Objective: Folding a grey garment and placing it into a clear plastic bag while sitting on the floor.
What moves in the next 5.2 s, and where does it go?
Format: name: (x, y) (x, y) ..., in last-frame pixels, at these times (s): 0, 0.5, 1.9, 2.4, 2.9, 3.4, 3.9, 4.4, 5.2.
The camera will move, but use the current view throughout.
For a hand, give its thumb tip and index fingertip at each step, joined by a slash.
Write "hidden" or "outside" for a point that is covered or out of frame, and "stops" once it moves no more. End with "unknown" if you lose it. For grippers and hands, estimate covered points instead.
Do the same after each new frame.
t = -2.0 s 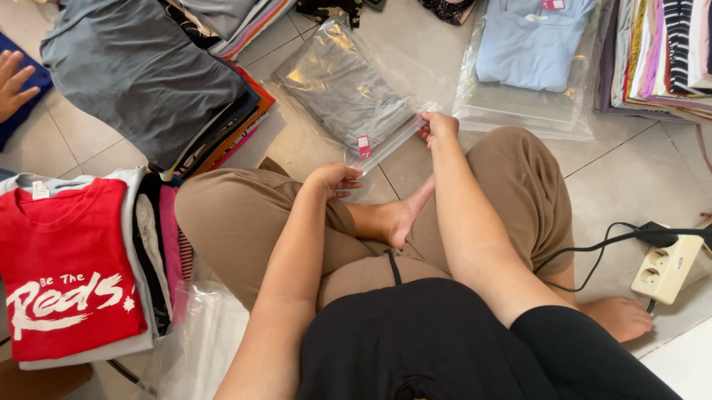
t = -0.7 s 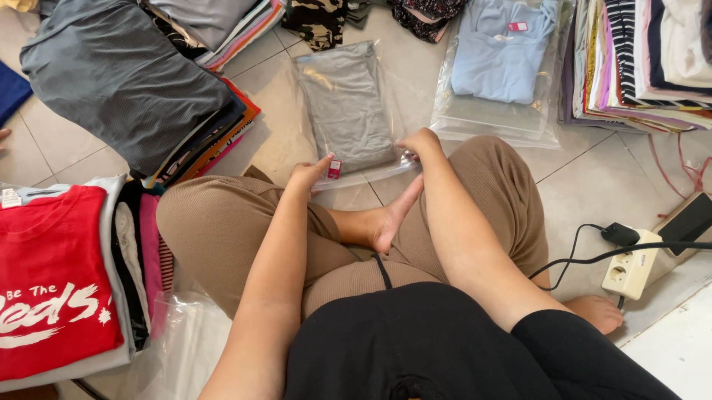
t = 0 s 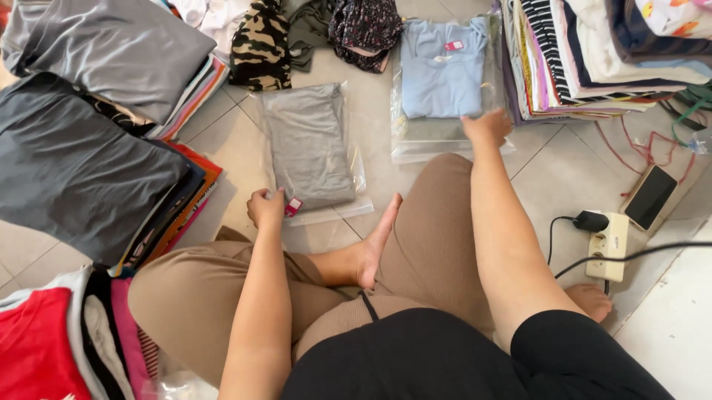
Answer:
bagged grey garment with pink tag: (309, 150) (310, 149) (306, 139) (306, 139) (306, 139) (306, 139) (322, 66) hidden hidden
dark floral garment: (365, 31) (365, 31) (365, 31) (347, 8) (301, 14) (252, 20) stops
left hand: (281, 188)/(265, 191) (278, 186)/(267, 192) (255, 170)/(245, 179) (254, 168)/(245, 178) (257, 169)/(247, 181) (263, 168)/(249, 179) stops
right hand: (459, 115)/(491, 109) (470, 84)/(494, 102) (390, 64)/(412, 4) outside unknown

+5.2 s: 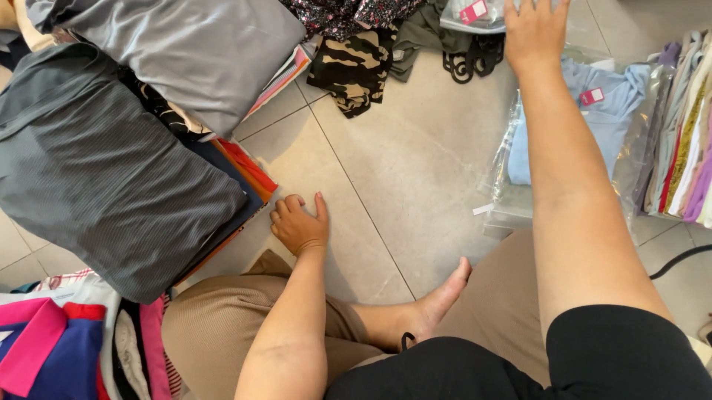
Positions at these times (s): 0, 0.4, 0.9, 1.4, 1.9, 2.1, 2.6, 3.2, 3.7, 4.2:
olive-grey shirt: (421, 39) (421, 39) (362, 101) outside outside outside outside outside hidden outside
left hand: (317, 194)/(302, 204) (317, 195)/(302, 205) (318, 196)/(300, 207) (278, 223)/(273, 225) (281, 301)/(275, 273) outside/(324, 342) outside unknown

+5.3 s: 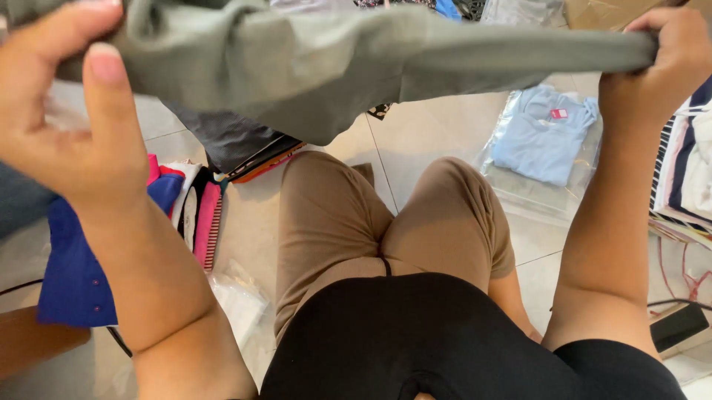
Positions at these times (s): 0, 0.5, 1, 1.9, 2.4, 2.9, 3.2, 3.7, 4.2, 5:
olive-grey shirt: (323, 61) (333, 283) (401, 176) (377, 159) (401, 70) (377, 47) (405, 158) (391, 169) (388, 173) (394, 195)
right hand: (620, 46)/(625, 38) (649, 63)/(638, 62) (557, 100)/(558, 92) (481, 198)/(467, 184) outside (674, 68)/(670, 66) (617, 207)/(614, 198) (591, 177)/(581, 180) (516, 213)/(512, 198) (539, 230)/(534, 218)

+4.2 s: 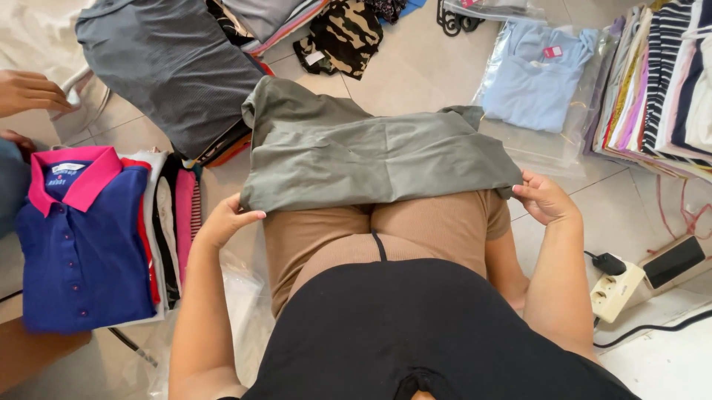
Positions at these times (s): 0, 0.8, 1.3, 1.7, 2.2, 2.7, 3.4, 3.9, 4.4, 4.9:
olive-grey shirt: (373, 156) (382, 179) (387, 180) (394, 180) (390, 169) (387, 188) (383, 185) (381, 187) (383, 186) (388, 182)
left hand: (264, 220)/(262, 201) (242, 241)/(238, 226) (313, 83)/(304, 85) (309, 89)/(302, 85) (253, 113)/(250, 99) (254, 194)/(255, 189) (224, 167)/(231, 158) (270, 215)/(263, 217) (263, 209)/(261, 201) (249, 194)/(243, 181)
right hand: (511, 188)/(506, 171) (535, 201)/(530, 188) (440, 103)/(436, 105) (444, 102)/(455, 116) (558, 122)/(559, 117) (556, 158)/(562, 153) (513, 163)/(508, 178) (515, 165)/(511, 169) (516, 162)/(512, 168) (514, 160)/(508, 174)

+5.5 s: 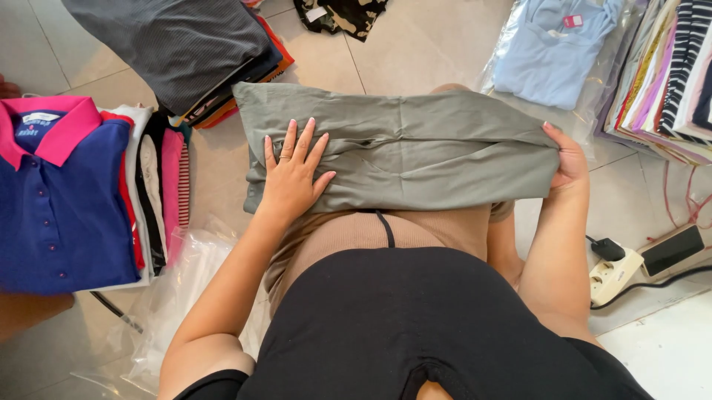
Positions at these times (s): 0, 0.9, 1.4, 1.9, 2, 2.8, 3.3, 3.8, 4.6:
olive-grey shirt: (398, 150) (429, 154) (452, 157) (451, 146) (450, 147) (444, 94) (277, 141) (278, 161) (285, 160)
left hand: (334, 173)/(326, 136) (354, 133)/(354, 100) (379, 97)/(416, 114) (418, 139)/(410, 122) (408, 140)/(394, 125) (329, 59)/(329, 34) (185, 140)/(231, 146) (263, 214)/(259, 206) (269, 257)/(261, 256)

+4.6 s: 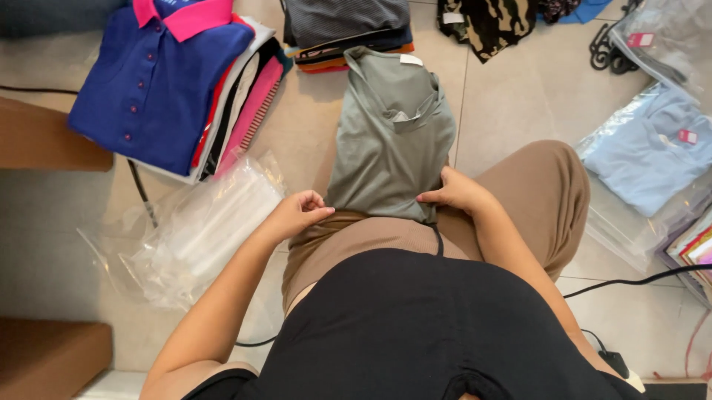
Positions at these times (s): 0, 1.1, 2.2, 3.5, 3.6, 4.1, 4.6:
olive-grey shirt: (392, 139) (406, 147) stops
clear plastic zip bag: (211, 228) (255, 220) outside (537, 80) (544, 84) (601, 94) (531, 156)
left hand: (330, 215)/(322, 211) (259, 169)/(255, 168) outside outside outside (557, 171)/(571, 127) (528, 146)/(527, 146)
right hand: (415, 203)/(423, 179) (423, 178)/(431, 167) (418, 151)/(542, 126) (620, 138)/(605, 132) (622, 147)/(610, 140) (579, 123)/(573, 135) (527, 127)/(532, 145)

